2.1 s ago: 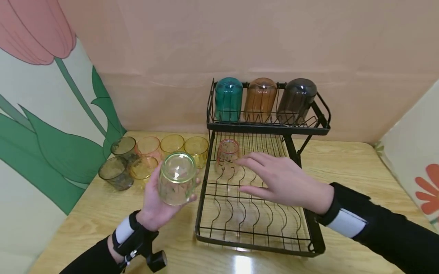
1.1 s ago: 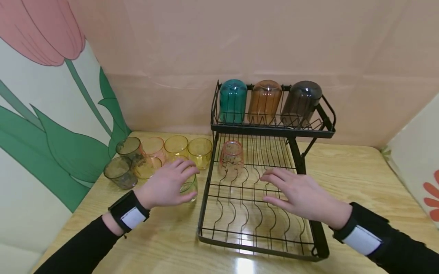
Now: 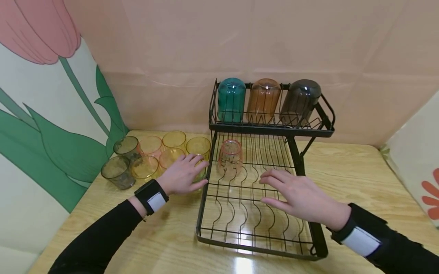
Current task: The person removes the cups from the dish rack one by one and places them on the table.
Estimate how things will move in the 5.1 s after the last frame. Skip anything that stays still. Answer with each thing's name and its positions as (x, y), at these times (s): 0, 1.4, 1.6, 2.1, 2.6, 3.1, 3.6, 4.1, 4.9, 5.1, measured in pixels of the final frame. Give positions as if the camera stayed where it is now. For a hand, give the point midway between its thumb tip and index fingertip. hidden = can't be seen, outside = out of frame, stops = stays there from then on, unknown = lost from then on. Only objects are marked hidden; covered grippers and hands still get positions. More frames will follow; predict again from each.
pink transparent cup: (230, 158) (230, 158) (230, 158) (230, 158) (227, 158) (227, 156) (231, 150) (225, 176) (213, 183) (210, 186)
left hand: (220, 172) (195, 177) (190, 183) (192, 201) (193, 201) (192, 200) (190, 191) (187, 167) (227, 163) (223, 167)
right hand: (272, 192) (247, 164) (242, 149) (232, 145) (229, 150) (231, 148) (235, 144) (227, 171) (214, 177) (211, 180)

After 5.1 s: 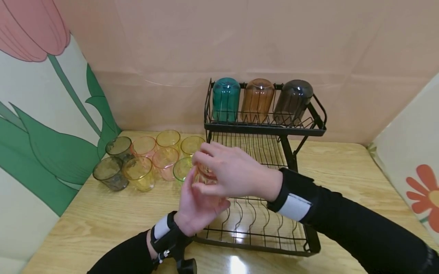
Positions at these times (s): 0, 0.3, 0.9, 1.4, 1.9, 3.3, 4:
pink transparent cup: (207, 185) (197, 188) (138, 197) (116, 204) (110, 205) (113, 201) (106, 201)
left hand: (219, 166) (206, 170) (146, 179) (137, 192) (130, 196) (139, 190) (209, 181)
right hand: (207, 179) (205, 182) (245, 182) (256, 183) (259, 184) (268, 175) (308, 85)

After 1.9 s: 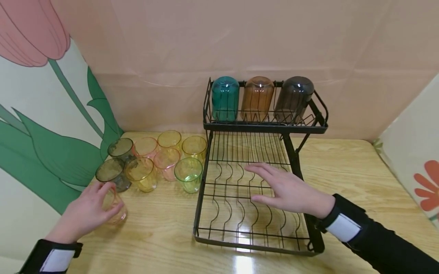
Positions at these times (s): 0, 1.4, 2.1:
left hand: (132, 197) (140, 191) (210, 181)
right hand: (260, 183) (269, 174) (307, 82)

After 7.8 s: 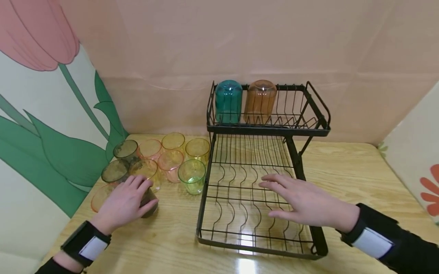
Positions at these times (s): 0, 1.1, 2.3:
left hand: (166, 193) (167, 192) (190, 163)
right hand: (274, 198) (270, 200) (260, 84)

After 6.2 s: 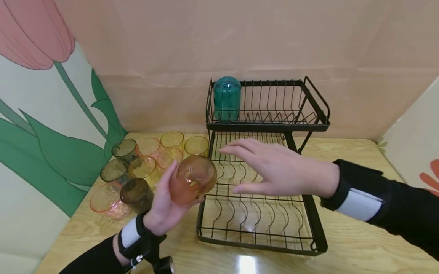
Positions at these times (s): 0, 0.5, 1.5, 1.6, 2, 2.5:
tall amber cup: (193, 180) (164, 177) (169, 196) stops
left hand: (198, 160) (176, 160) (190, 190) (190, 190) (192, 192) (194, 170)
right hand: (237, 170) (250, 191) (260, 196) (260, 197) (258, 197) (242, 164)

